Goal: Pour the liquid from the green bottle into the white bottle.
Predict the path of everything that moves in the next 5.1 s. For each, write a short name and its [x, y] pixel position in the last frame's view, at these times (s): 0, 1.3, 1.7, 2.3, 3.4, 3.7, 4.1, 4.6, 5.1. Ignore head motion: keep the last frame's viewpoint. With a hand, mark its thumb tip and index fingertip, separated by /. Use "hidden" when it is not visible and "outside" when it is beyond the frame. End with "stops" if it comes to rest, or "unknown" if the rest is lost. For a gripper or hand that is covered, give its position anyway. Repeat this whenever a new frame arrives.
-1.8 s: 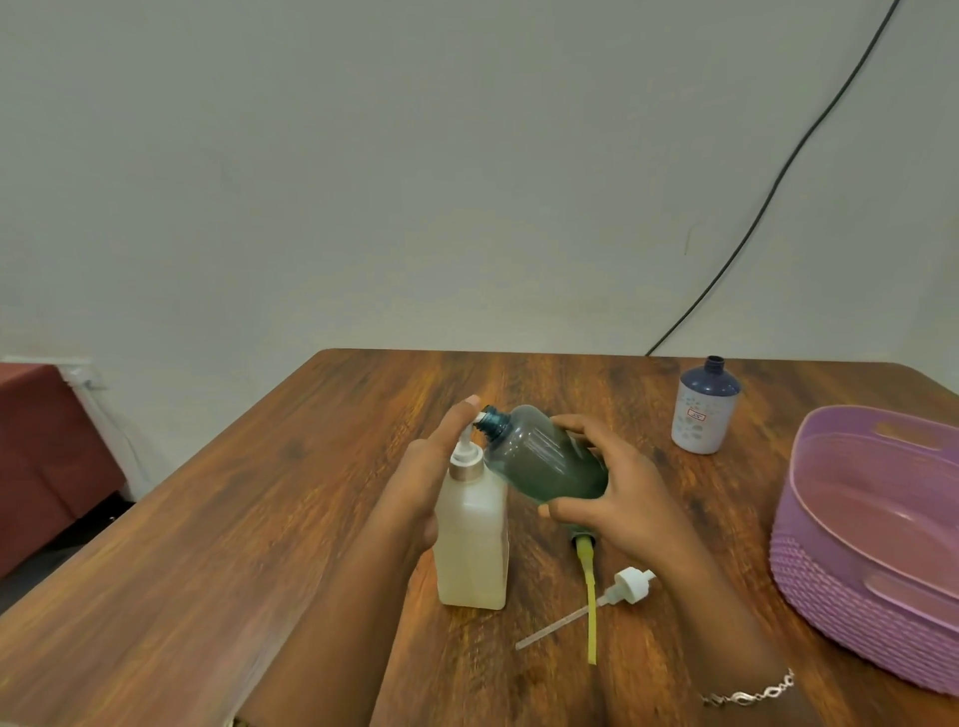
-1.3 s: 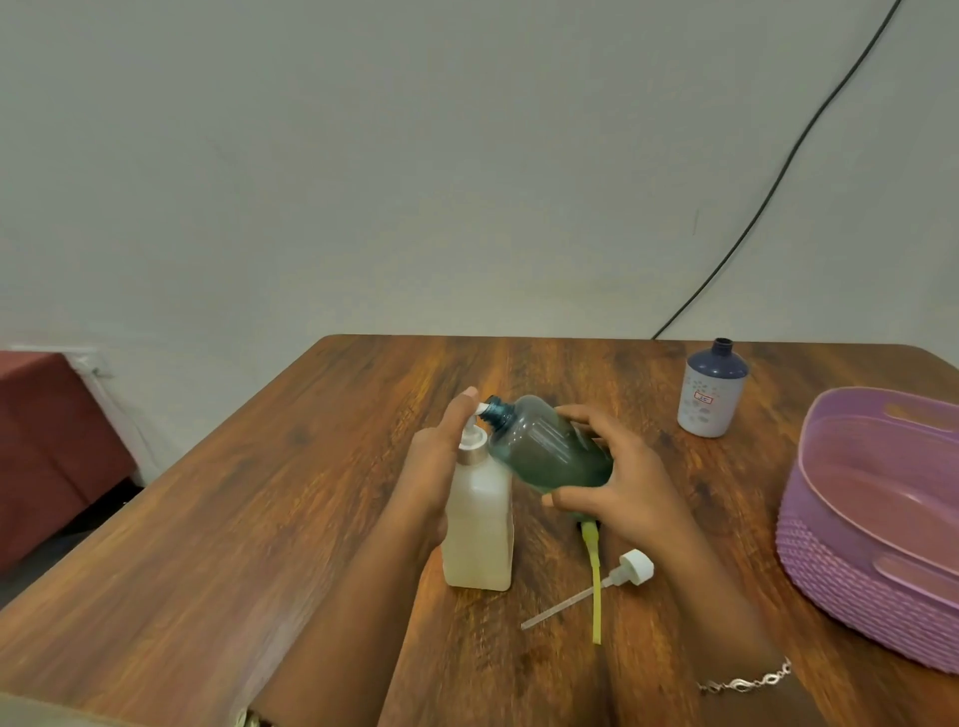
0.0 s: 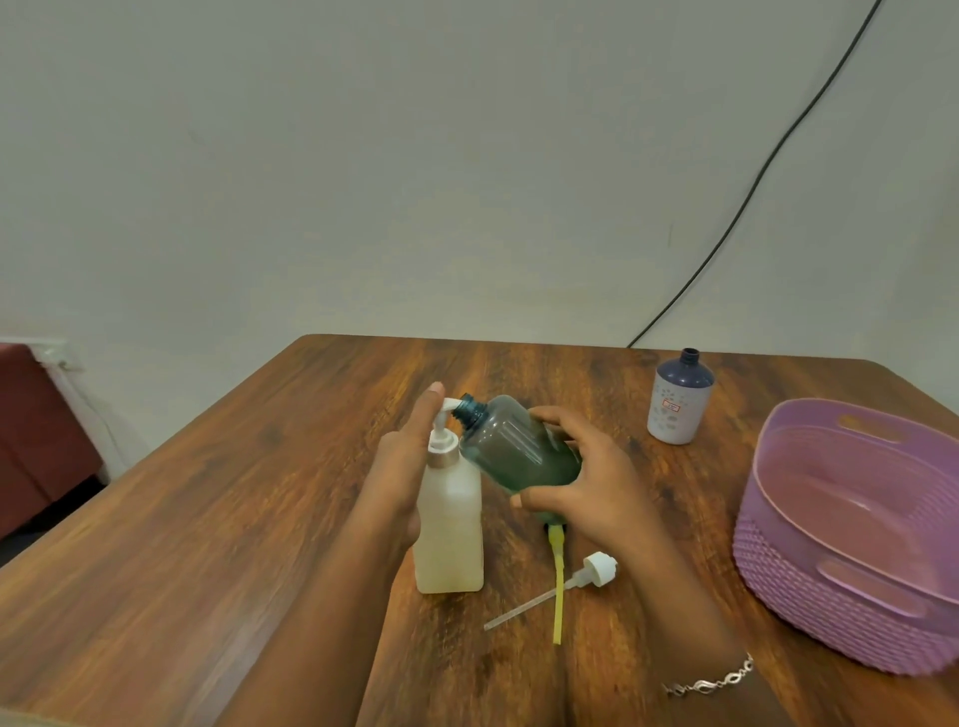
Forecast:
left hand: [450, 375]/[467, 416] [456, 401]/[466, 437] [456, 400]/[466, 434] [502, 323]/[467, 364] [486, 313]/[447, 354] [484, 319]/[451, 363] [478, 276]/[454, 330] [487, 310]/[462, 375] [479, 323]/[445, 376]

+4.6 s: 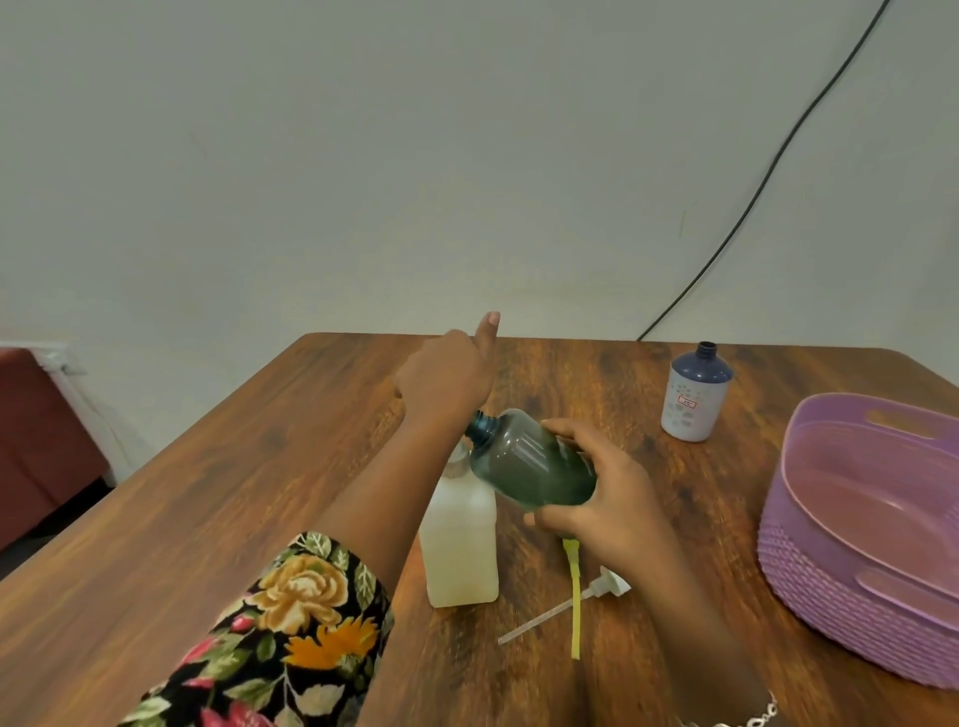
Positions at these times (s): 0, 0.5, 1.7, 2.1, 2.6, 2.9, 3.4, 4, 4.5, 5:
green translucent bottle: [530, 459] [534, 461] [532, 454] [539, 450] [533, 458] [541, 450] [545, 446] [542, 442] [540, 446] [535, 454]
left hand: [496, 308]/[471, 377] [487, 321]/[451, 377] [478, 317]/[445, 369] [478, 290]/[451, 354] [486, 312]/[456, 378] [492, 312]/[463, 374] [474, 303]/[460, 363] [455, 315]/[449, 370] [460, 324]/[452, 382] [482, 347]/[474, 401]
right hand: [522, 516]/[530, 425] [528, 518]/[535, 422] [524, 510]/[533, 414] [530, 507]/[540, 413] [525, 514]/[536, 419] [534, 506]/[543, 409] [535, 501]/[547, 407] [534, 498]/[547, 403] [530, 501]/[545, 405] [527, 509]/[534, 415]

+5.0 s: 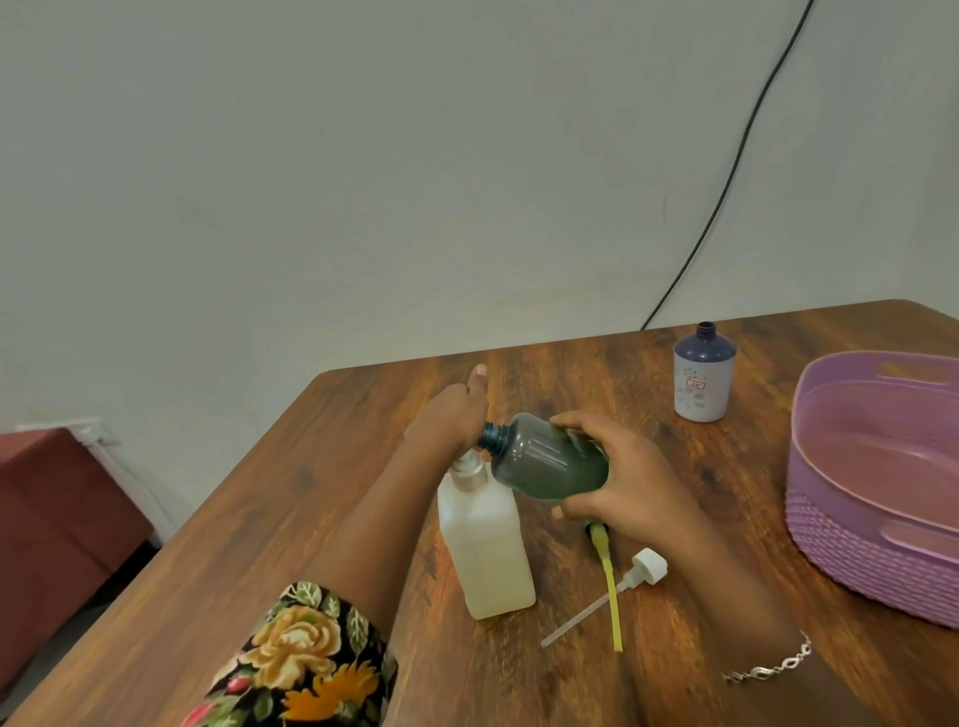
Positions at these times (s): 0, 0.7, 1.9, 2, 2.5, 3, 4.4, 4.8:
left hand: [483, 362]/[484, 414] [495, 343]/[492, 378] [483, 369]/[476, 411] [479, 352]/[468, 388] [475, 406]/[483, 426] [452, 399]/[452, 411] [449, 406]/[452, 422] [452, 402]/[458, 423]

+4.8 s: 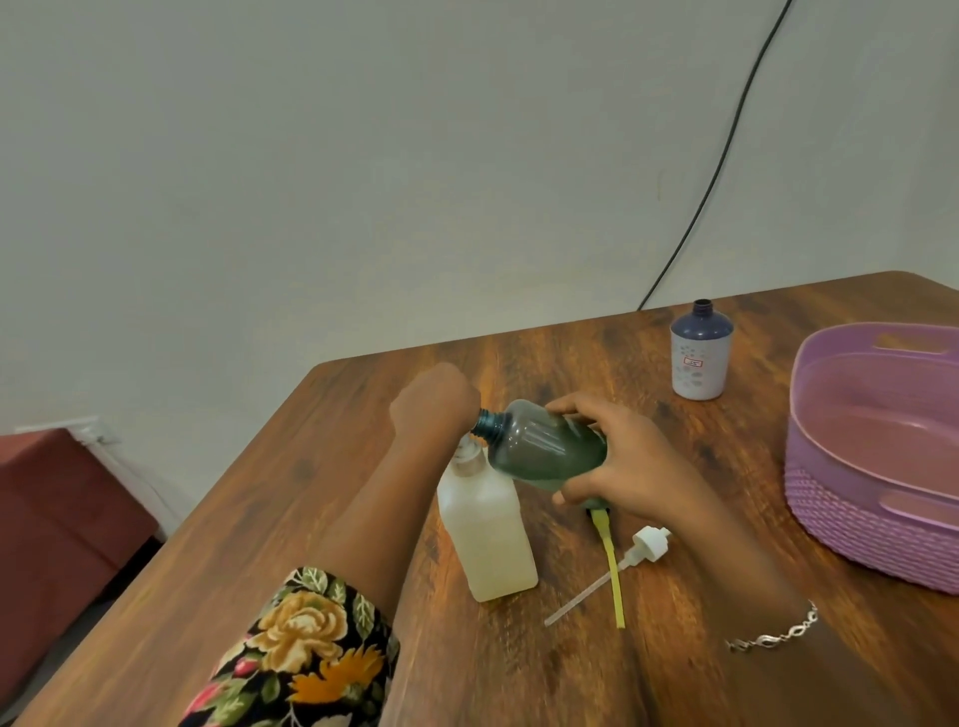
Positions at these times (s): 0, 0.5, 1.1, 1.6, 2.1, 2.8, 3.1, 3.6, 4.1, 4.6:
left hand: [449, 389]/[456, 409] [461, 384]/[450, 394] [450, 374]/[455, 398] [449, 358]/[450, 386] [446, 355]/[446, 380] [441, 353]/[438, 377] [442, 406]/[444, 404] [448, 369]/[454, 400] [443, 376]/[473, 402] [454, 387]/[467, 402]

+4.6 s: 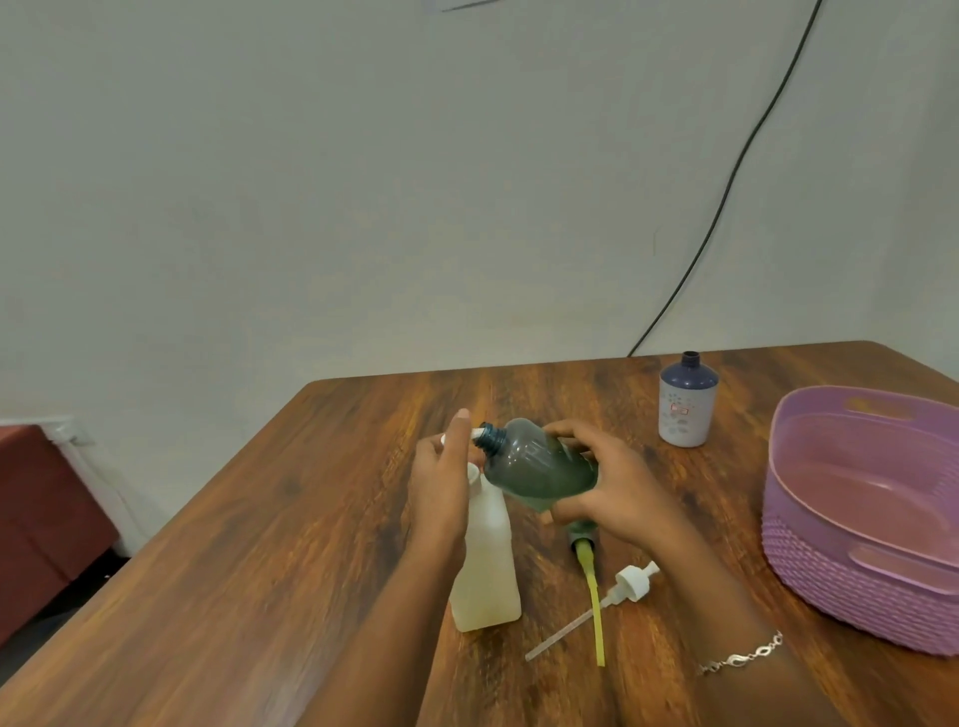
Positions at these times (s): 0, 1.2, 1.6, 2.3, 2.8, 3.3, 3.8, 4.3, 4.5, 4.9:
left hand: [457, 411]/[466, 427] [467, 415]/[475, 437] [473, 420]/[474, 449] [464, 417]/[471, 441] [460, 417]/[469, 446] [469, 419]/[469, 451] [468, 427]/[466, 452] [474, 421]/[475, 444] [469, 413]/[478, 446] [477, 422]/[479, 443]

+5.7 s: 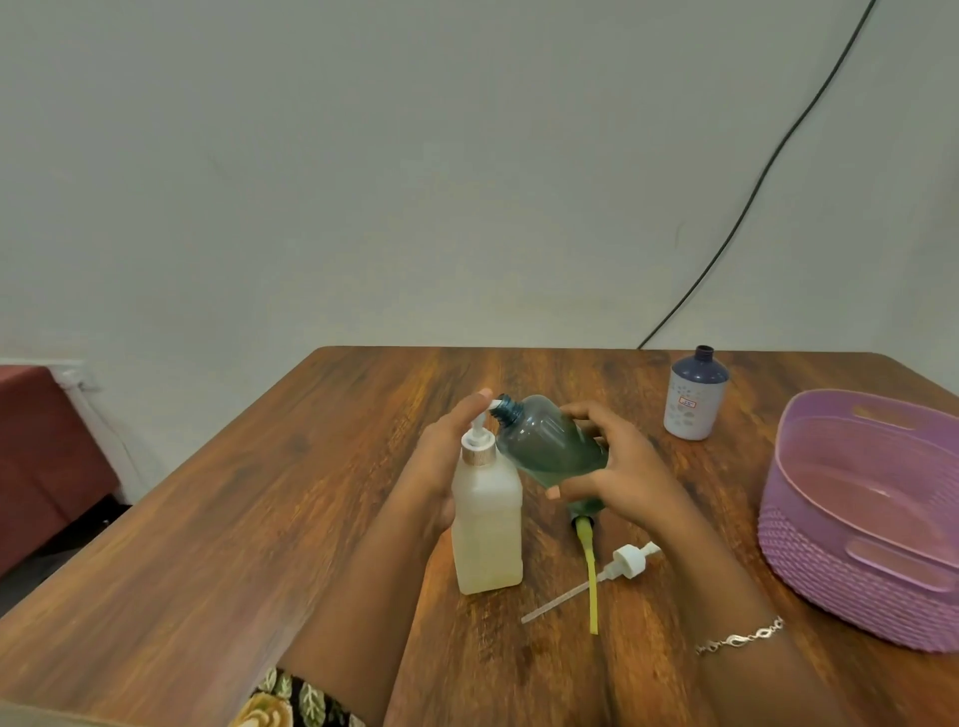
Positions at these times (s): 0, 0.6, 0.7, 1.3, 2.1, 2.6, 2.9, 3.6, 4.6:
green translucent bottle: [548, 441] [551, 438] [552, 438] [551, 449] [551, 441] [551, 442] [552, 437] [549, 443] [589, 433]
left hand: [494, 400]/[506, 420] [523, 333]/[487, 370] [518, 330]/[479, 369] [494, 345]/[469, 389] [488, 328]/[469, 384] [489, 333]/[474, 394] [498, 328]/[484, 385] [495, 337]/[483, 403] [609, 356]/[552, 310]
right hand: [547, 493]/[548, 415] [553, 489]/[552, 409] [553, 489]/[553, 408] [548, 501]/[555, 423] [548, 491]/[552, 415] [552, 492]/[552, 419] [551, 487]/[551, 415] [550, 493]/[550, 418] [567, 467]/[591, 408]

